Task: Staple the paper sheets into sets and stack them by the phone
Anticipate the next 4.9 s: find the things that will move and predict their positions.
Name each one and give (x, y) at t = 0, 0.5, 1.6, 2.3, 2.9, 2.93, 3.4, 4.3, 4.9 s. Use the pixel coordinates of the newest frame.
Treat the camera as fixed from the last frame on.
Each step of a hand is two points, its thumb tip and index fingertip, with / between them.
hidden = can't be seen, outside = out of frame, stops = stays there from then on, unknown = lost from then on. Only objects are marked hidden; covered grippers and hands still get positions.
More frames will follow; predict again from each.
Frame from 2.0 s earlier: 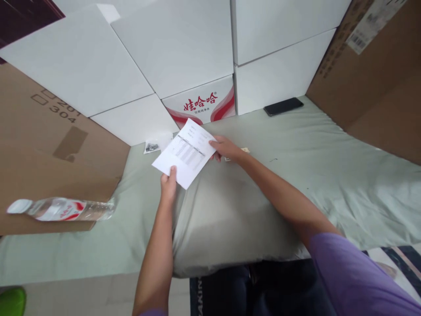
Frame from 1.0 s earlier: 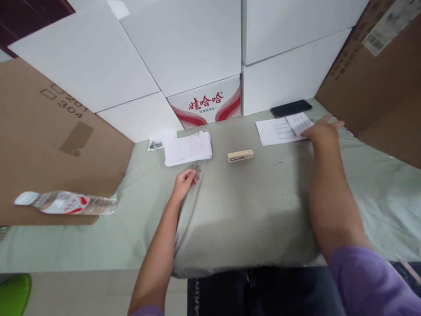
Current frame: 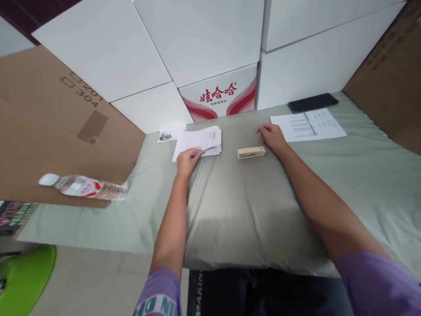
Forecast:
paper set with stamped form: (197, 142) (196, 142) (164, 133) (194, 150) (190, 143) (190, 143) (187, 141) (195, 155) (188, 146)
left hand: (202, 152)/(202, 154) (197, 147)/(198, 149) (164, 149)/(164, 149) (178, 158)/(173, 153) (179, 152)/(171, 149) (178, 151)/(171, 149) (176, 150)/(169, 148) (185, 161)/(181, 159) (184, 160)/(178, 147)
right hand: (259, 128)/(257, 133) (259, 129)/(257, 133) (260, 129)/(258, 133) (260, 129)/(257, 133) (235, 133)/(233, 136) (231, 135)/(228, 137) (226, 151)/(222, 154) (215, 150)/(221, 147) (214, 152)/(212, 147)

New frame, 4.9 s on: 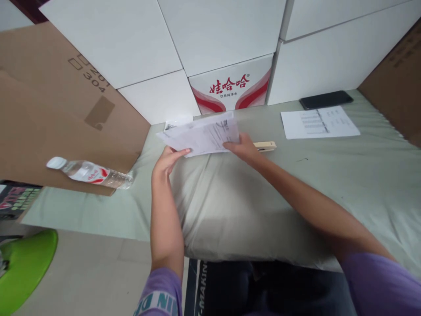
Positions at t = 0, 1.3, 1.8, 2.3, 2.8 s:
paper set with stamped form: (199, 136) (249, 160) (245, 157) (229, 161) (221, 161)
left hand: (193, 151)/(187, 138) (224, 155)/(223, 152) (225, 157)/(226, 157) (210, 153)/(211, 156) (205, 161)/(203, 165)
right hand: (224, 144)/(222, 140) (266, 163)/(261, 161) (264, 163)/(258, 163) (261, 163)/(254, 157) (262, 163)/(256, 156)

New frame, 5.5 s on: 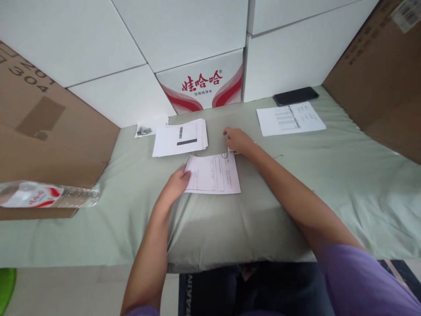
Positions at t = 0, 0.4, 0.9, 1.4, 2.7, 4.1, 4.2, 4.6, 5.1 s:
paper set with stamped form: (213, 174) (212, 174) (213, 173) (213, 174) (180, 144) hidden hidden (291, 117) (291, 117)
paper set with black bars: (180, 138) (180, 138) (180, 138) (180, 138) (180, 138) (180, 138) (180, 138) (178, 138) (197, 144)
left hand: (191, 171)/(193, 174) (190, 170)/(193, 173) (190, 171)/(193, 173) (191, 170)/(194, 174) (165, 155)/(167, 153) (185, 161)/(185, 164) (184, 158)/(185, 158) (193, 150)/(197, 145) (201, 160)/(206, 152)
right hand: (230, 140)/(224, 135) (231, 143)/(223, 136) (230, 142)/(223, 135) (229, 142)/(223, 138) (213, 132)/(214, 141) unknown

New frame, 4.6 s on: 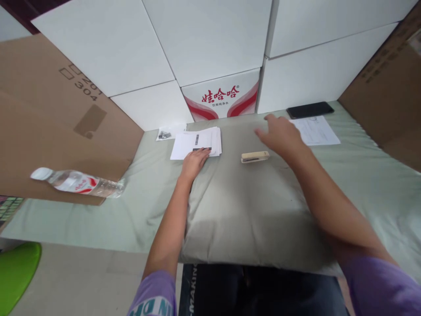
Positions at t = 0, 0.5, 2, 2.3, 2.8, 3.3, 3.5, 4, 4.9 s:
paper set with black bars: (195, 143) (214, 150) (232, 130) (227, 137) (213, 155) (212, 156) (208, 153) (217, 148) (243, 170)
left hand: (207, 155)/(211, 151) (215, 164)/(220, 158) (200, 151)/(201, 154) (202, 155)/(207, 152) (219, 169)/(215, 170) (177, 147)/(177, 149) (188, 150)/(183, 147) (195, 154)/(192, 147) (221, 171)/(222, 170)
right hand: (256, 131)/(266, 122) (222, 146)/(219, 151) (245, 137)/(244, 127) (239, 139)/(237, 132) (223, 162)/(218, 153) (229, 156)/(228, 129) (228, 151)/(228, 127) (238, 149)/(236, 143) (254, 175)/(250, 175)

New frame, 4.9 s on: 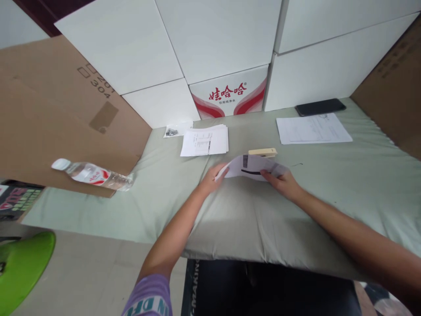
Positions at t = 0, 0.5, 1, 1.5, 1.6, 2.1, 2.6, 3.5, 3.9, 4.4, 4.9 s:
paper set with black bars: (250, 167) (244, 165) (224, 172) (221, 170) (222, 171) (224, 171) (230, 174) stops
left hand: (228, 168)/(228, 167) (220, 164)/(219, 170) (207, 169)/(207, 170) (205, 168)/(205, 169) (206, 168)/(206, 170) (209, 168)/(208, 170) (213, 169)/(213, 170) stops
right hand: (261, 171)/(257, 172) (262, 168)/(255, 165) (260, 167)/(254, 156) (260, 166)/(256, 157) (261, 166)/(256, 158) (262, 164)/(258, 158) (264, 143)/(261, 146) (250, 145)/(250, 144) stops

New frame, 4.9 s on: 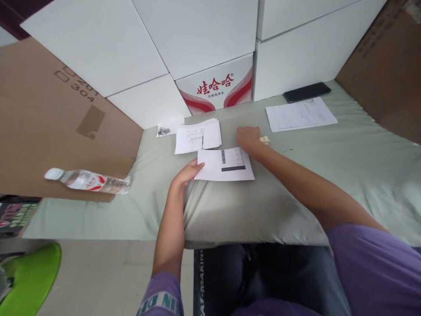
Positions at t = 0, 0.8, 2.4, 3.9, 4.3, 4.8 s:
paper set with black bars: (224, 164) hidden (300, 113) stops
right hand: (243, 135)/(240, 135) (245, 124)/(241, 128) (329, 110)/(328, 111) (204, 182)/(208, 183) (205, 180)/(208, 182) (211, 153)/(210, 159)

